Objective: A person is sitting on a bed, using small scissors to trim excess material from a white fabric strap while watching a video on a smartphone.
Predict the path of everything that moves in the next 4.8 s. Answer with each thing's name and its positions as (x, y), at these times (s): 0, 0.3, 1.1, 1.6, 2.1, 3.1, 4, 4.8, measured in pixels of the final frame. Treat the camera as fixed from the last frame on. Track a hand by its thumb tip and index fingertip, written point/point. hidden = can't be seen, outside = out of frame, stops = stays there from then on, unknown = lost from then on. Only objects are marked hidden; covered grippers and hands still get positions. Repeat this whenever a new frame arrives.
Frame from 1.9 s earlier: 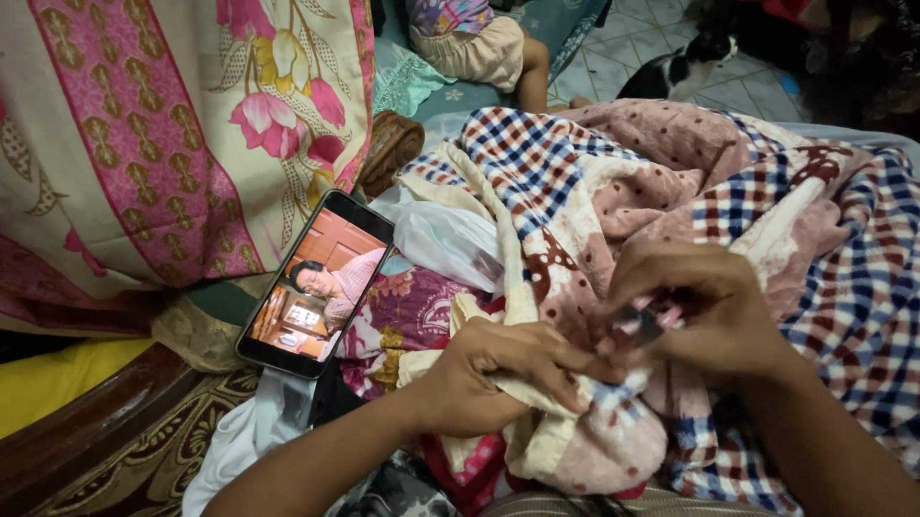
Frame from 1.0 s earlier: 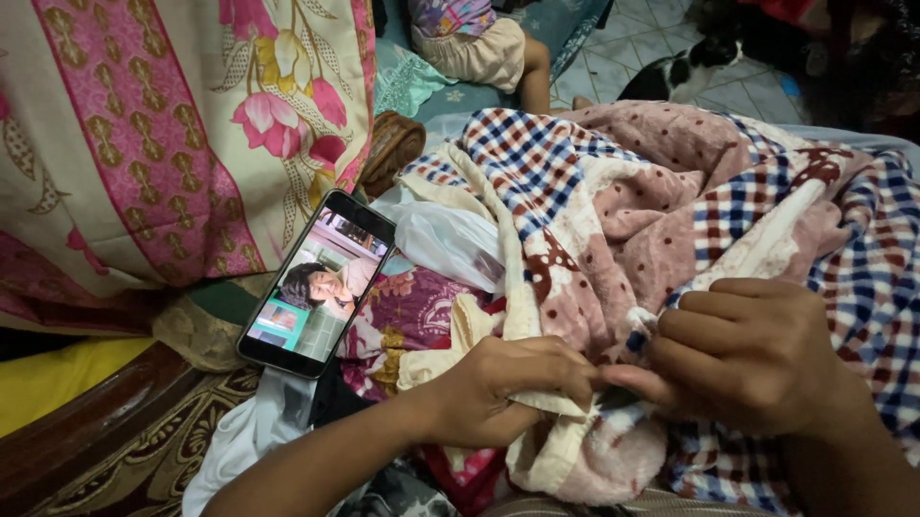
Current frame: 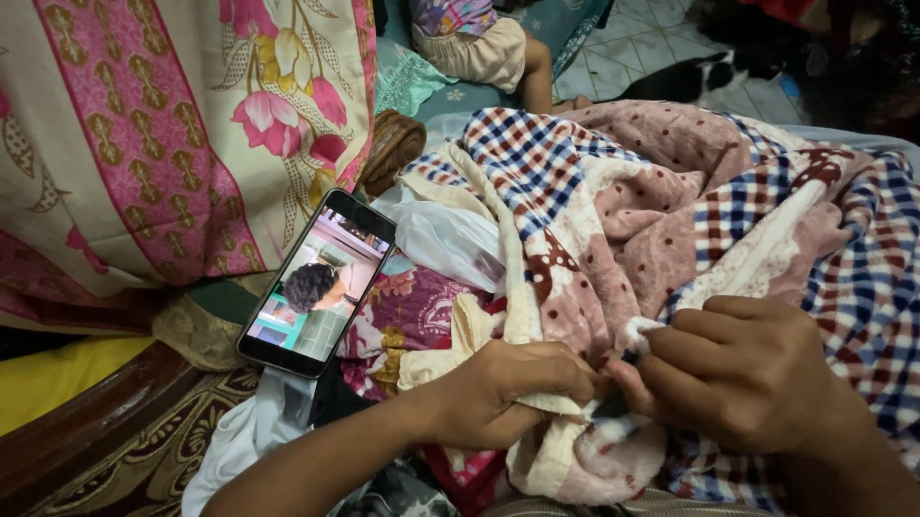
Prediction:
small pink-handled thread scissors: (612, 401) (616, 395) (647, 371) (652, 353) (682, 339) (699, 347) (654, 298) (668, 322)
left hand: (558, 397)/(587, 403) (557, 395)/(589, 404) (558, 388)/(593, 399) (569, 393)/(580, 404) (583, 390)/(588, 384) (573, 383)/(595, 384) (556, 376)/(580, 377) (560, 370)/(580, 360)
right hand: (608, 362)/(661, 382) (616, 356)/(656, 363) (678, 413)/(660, 349) (606, 393)/(591, 371) (637, 366)/(603, 359) (665, 400)/(620, 366) (607, 318)/(609, 286) (618, 327)/(627, 297)

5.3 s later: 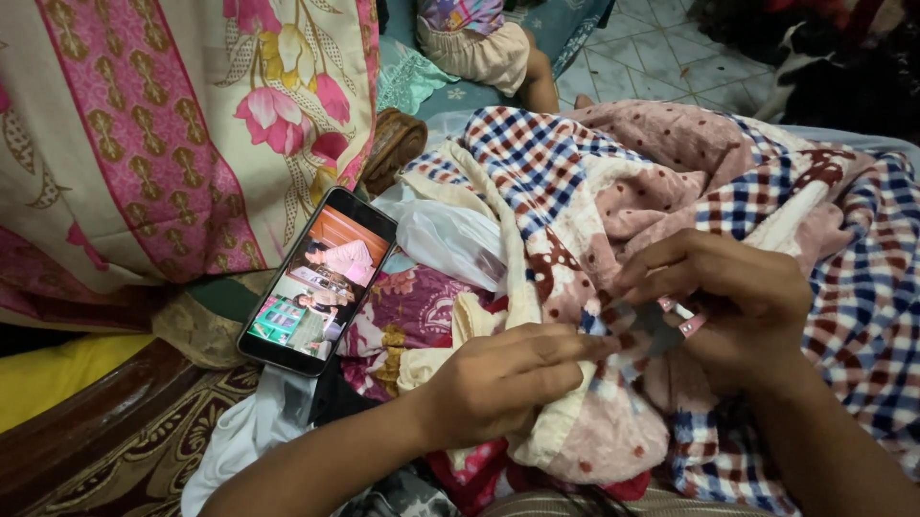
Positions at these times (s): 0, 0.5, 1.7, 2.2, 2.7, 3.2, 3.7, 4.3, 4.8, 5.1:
small pink-handled thread scissors: (667, 326) (668, 332) (663, 336) (655, 352) (649, 335) (636, 375) (621, 405) (614, 409) stops
left hand: (560, 380)/(578, 372) (556, 374)/(578, 372) (550, 373)/(577, 372) (548, 376)/(578, 374) (546, 373)/(571, 367) (561, 418)/(569, 402) (583, 426)/(580, 424) (587, 426)/(573, 424) (585, 426)/(577, 430) (591, 429)/(584, 428)
right hand: (618, 344)/(628, 297) (624, 319)/(638, 298) (624, 336)/(635, 301) (638, 326)/(625, 318) (625, 295)/(624, 302) (642, 367)/(669, 347) (608, 392)/(689, 375) (611, 389)/(688, 389) (601, 405)/(682, 394) (619, 401)/(688, 396)

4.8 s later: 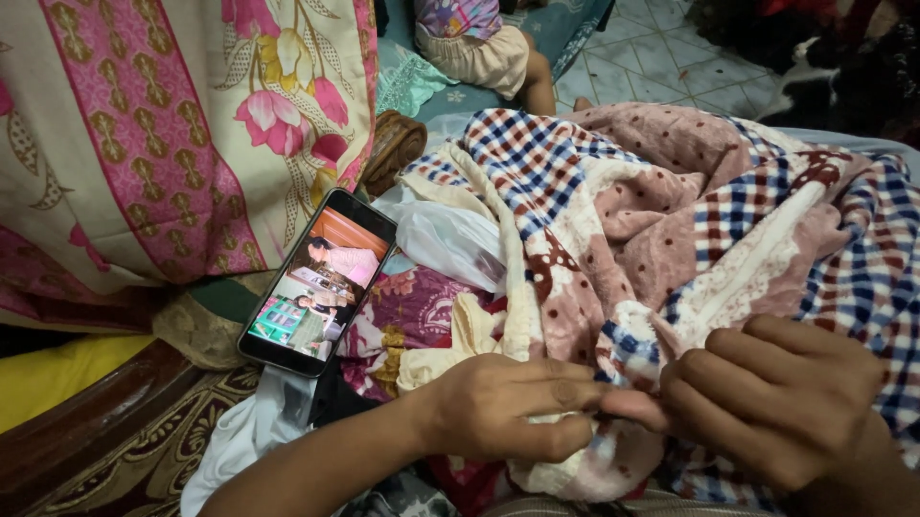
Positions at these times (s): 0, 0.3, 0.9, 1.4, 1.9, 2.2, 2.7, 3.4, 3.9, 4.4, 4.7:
small pink-handled thread scissors: (609, 415) (610, 415) (607, 416) (641, 395) (629, 374) (635, 365) (651, 339) (648, 388) (619, 388) (611, 396) (609, 403)
left hand: (583, 427)/(575, 431) (589, 429)/(582, 429) (594, 429)/(585, 431) (583, 437)/(572, 438) (576, 438)/(585, 433) (580, 414)/(596, 407) (581, 426)/(582, 420) (578, 414)/(581, 408) (577, 414)/(579, 413) stops
right hand: (598, 406)/(678, 395) (616, 401)/(685, 396) (606, 401)/(676, 399) (645, 391)/(685, 364) (600, 429)/(587, 398) (607, 409)/(593, 368) (608, 381)/(606, 382) (647, 369)/(680, 355) (631, 348)/(678, 367) (616, 365)/(670, 377) (608, 388)/(665, 385)

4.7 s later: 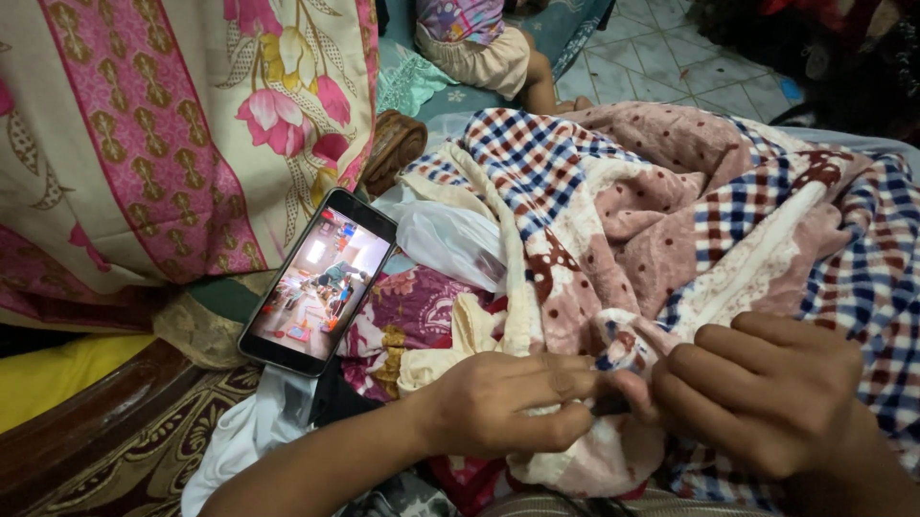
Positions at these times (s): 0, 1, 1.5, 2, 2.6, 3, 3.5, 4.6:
small pink-handled thread scissors: (611, 404) (609, 411) (661, 388) (646, 345) (673, 337) (665, 327) (740, 381) (614, 394)
left hand: (580, 412)/(575, 418) (599, 431)/(577, 437) (575, 423)/(567, 444) (559, 471)/(557, 470) (589, 408)/(600, 391) (580, 405)/(594, 388) (579, 403)/(593, 398) (575, 409)/(586, 397)
right hand: (610, 388)/(667, 386) (614, 381)/(667, 394) (680, 403)/(680, 365) (609, 395)/(588, 378) (624, 385)/(608, 366) (627, 368)/(619, 367) (793, 427)/(710, 333) (614, 367)/(672, 373)

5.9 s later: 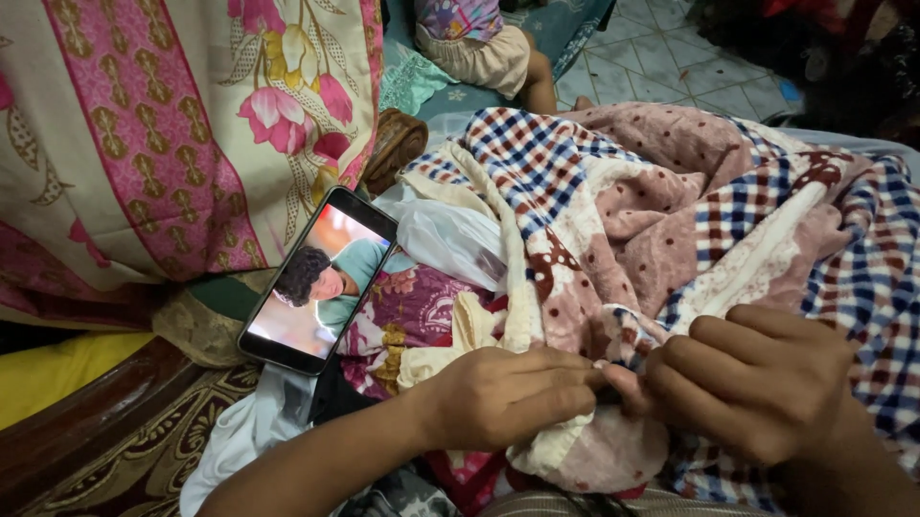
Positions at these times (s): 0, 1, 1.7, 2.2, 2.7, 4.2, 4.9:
small pink-handled thread scissors: (611, 393) (611, 396) (609, 401) (638, 350) (656, 340) (624, 399) (617, 399)
left hand: (580, 403)/(591, 394) (575, 403)/(591, 392) (579, 404)/(592, 394) (583, 425)/(580, 420) (583, 402)/(597, 392) (585, 414)/(594, 397) (582, 413)/(588, 398)
right hand: (611, 374)/(661, 375) (614, 359)/(666, 379) (610, 367)/(653, 378) (613, 415)/(570, 337) (612, 386)/(602, 382) (641, 349)/(682, 383) (623, 357)/(669, 383)

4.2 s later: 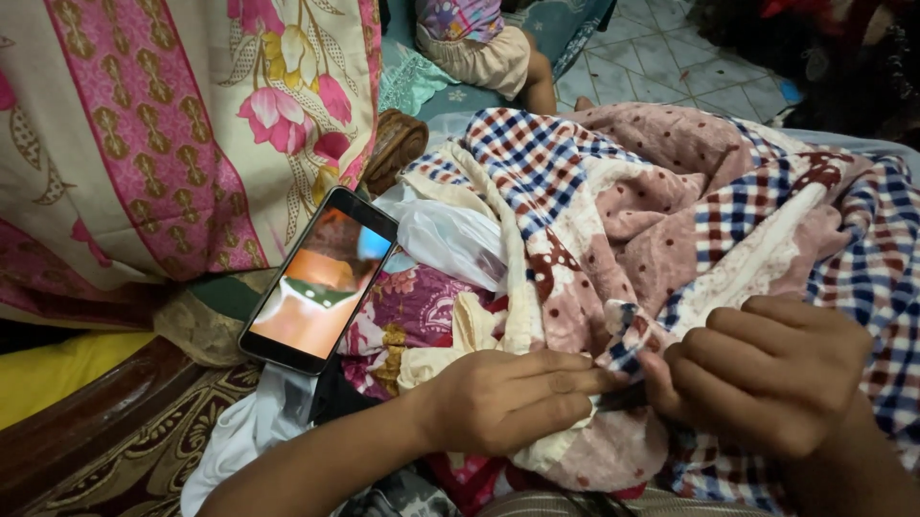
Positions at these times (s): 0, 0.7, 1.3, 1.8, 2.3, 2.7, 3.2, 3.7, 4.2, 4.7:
small pink-handled thread scissors: (624, 398) (616, 397) (612, 391) (610, 394) (631, 359) (655, 342) (673, 349) (662, 310) (622, 375) (610, 389)
left hand: (585, 412)/(594, 396) (582, 411)/(588, 396) (582, 407)/(588, 392) (580, 408)/(586, 396) (583, 408)/(572, 408) (570, 417)/(564, 417) (547, 379)/(591, 385) (575, 398)/(576, 393) (583, 394)/(577, 396) (582, 395)/(582, 398)
right hand: (641, 347)/(682, 381) (623, 356)/(669, 382) (628, 361)/(668, 383) (619, 361)/(658, 387) (615, 427)/(560, 331) (610, 367)/(602, 367) (620, 375)/(592, 367) (675, 374)/(628, 307) (607, 349)/(702, 362) (598, 362)/(663, 368)

